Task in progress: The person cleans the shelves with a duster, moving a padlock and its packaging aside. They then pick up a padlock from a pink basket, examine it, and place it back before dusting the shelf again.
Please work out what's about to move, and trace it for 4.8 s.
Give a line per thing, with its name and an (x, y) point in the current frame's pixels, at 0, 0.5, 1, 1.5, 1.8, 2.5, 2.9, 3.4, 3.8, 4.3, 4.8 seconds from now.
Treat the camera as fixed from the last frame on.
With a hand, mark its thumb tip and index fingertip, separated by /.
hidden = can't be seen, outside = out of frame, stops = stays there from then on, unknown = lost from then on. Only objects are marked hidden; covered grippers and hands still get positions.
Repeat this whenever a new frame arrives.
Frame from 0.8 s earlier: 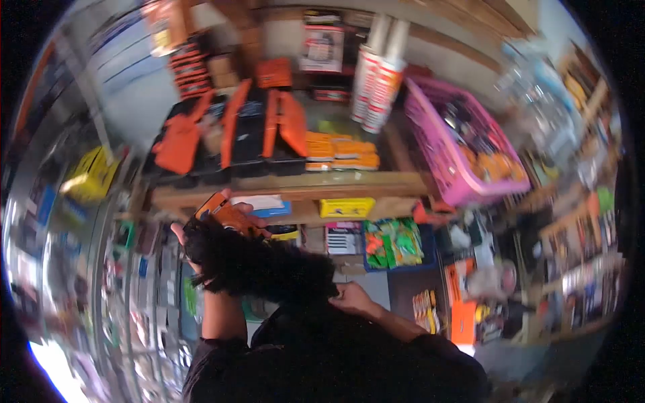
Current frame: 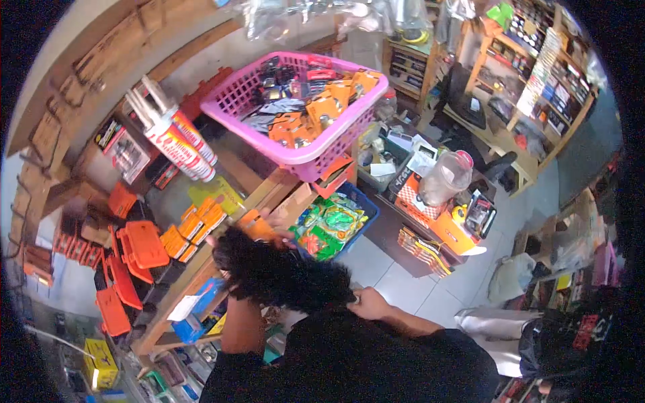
black feather duster: (284, 276) (319, 217) (333, 171) (319, 178) (310, 176) (332, 158) (329, 158) (315, 171) (323, 163) (342, 151) (318, 158)
orange padlock packages: (256, 230) (276, 185) (332, 106) (321, 108) (315, 108) (306, 112) (303, 109) (325, 104) (315, 111) (310, 115) (314, 108)
left hand: (209, 234)/(275, 215) (225, 181)/(299, 146) (275, 89)/(353, 92) (260, 95)/(338, 86) (265, 94)/(329, 85) (266, 88)/(332, 83) (270, 88)/(331, 82) (265, 87)/(337, 78) (267, 87)/(328, 82) (268, 88)/(328, 80) (261, 88)/(322, 79)
right hand: (349, 304)/(352, 299) (362, 280)/(371, 279) (371, 246)/(375, 244) (364, 249)/(370, 252) (362, 247)/(368, 249) (361, 246)/(362, 245) (367, 246)/(369, 244) (365, 245)/(371, 244) (366, 242)/(368, 239) (366, 239)/(368, 239) (362, 241)/(363, 238)

